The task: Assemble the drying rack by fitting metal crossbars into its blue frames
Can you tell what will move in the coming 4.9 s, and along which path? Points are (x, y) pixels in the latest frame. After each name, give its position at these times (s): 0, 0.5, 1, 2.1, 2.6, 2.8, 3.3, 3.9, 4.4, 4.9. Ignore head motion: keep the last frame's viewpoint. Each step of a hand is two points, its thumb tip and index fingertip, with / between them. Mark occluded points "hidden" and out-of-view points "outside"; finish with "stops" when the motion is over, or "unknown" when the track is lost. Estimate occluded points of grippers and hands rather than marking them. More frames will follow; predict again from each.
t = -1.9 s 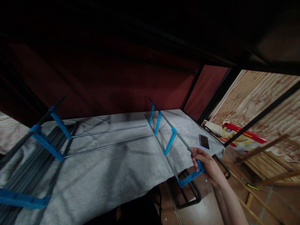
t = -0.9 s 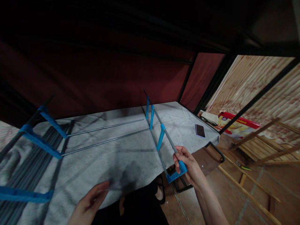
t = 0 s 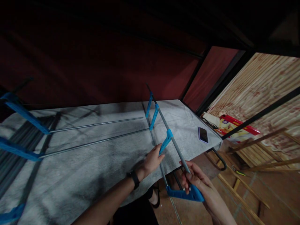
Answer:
rack side frame with blue brackets: (154, 117) (155, 117) (156, 117) (159, 116) (157, 118) (158, 118) (160, 117) (159, 118) (155, 120) (160, 119)
gray metal crossbar: (97, 142) (97, 142) (97, 142) (93, 142) (93, 143) (93, 144) (91, 145) (90, 146) (86, 146) (86, 146)
right hand: (188, 172)/(181, 164) (146, 150)/(149, 139) (150, 124)/(151, 125) (150, 123)/(151, 125) (149, 124)/(150, 125) (149, 124)/(150, 125) (151, 124)/(150, 127) (150, 124)/(150, 128) (143, 132)/(147, 128) (144, 114)/(144, 113)

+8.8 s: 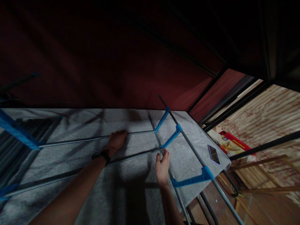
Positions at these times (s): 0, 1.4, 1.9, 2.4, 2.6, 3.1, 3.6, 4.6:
rack side frame with blue brackets: (172, 138) hidden (172, 140) (171, 139) (171, 138) (174, 138) (200, 176) (194, 171)
rack side frame with blue brackets: (4, 193) (4, 193) (4, 193) hidden hidden hidden hidden outside
gray metal crossbar: (94, 167) (94, 167) (94, 167) (94, 167) (94, 167) (108, 167) outside outside
gray metal crossbar: (101, 137) (105, 137) (108, 141) (108, 141) (108, 141) (109, 139) (114, 182) (117, 184)
left hand: (126, 135)/(126, 135) (125, 136)/(127, 136) (59, 197)/(62, 185) unknown

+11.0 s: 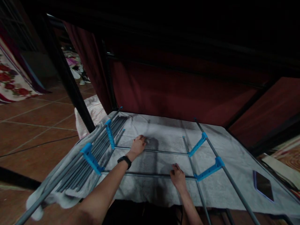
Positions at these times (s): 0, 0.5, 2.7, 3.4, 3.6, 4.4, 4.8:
gray metal crossbar: hidden hidden (111, 103) (140, 121) (144, 134) (146, 155) (149, 150)
left hand: (144, 143)/(146, 138) (152, 146)/(154, 145) (101, 107)/(92, 113) (152, 123)/(149, 123) (149, 135)/(147, 136) (142, 155)/(143, 154) (143, 150)/(147, 150)
right hand: (174, 172)/(172, 165) (174, 172)/(172, 166) (174, 172)/(172, 165) (173, 170)/(172, 164) (173, 170)/(172, 163) (188, 146)/(189, 147) (186, 151)/(188, 153)

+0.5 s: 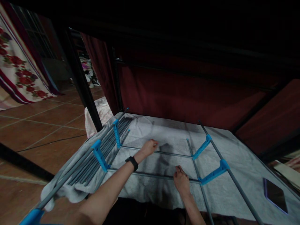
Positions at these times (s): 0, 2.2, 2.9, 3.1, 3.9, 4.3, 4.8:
gray metal crossbar: hidden (119, 104) (146, 121) (149, 134) (151, 154) (153, 150) (155, 146)
left hand: (156, 146)/(158, 146) (112, 107)/(103, 113) (157, 123)/(153, 123) (154, 135)/(151, 136) (146, 155)/(147, 154) (147, 150)/(151, 150) (150, 147)/(156, 148)
right hand: (177, 174)/(176, 168) (177, 174)/(175, 167) (176, 172)/(175, 165) (176, 172)/(175, 165) (192, 148)/(192, 148) (190, 153)/(192, 155) (190, 155)/(193, 156)

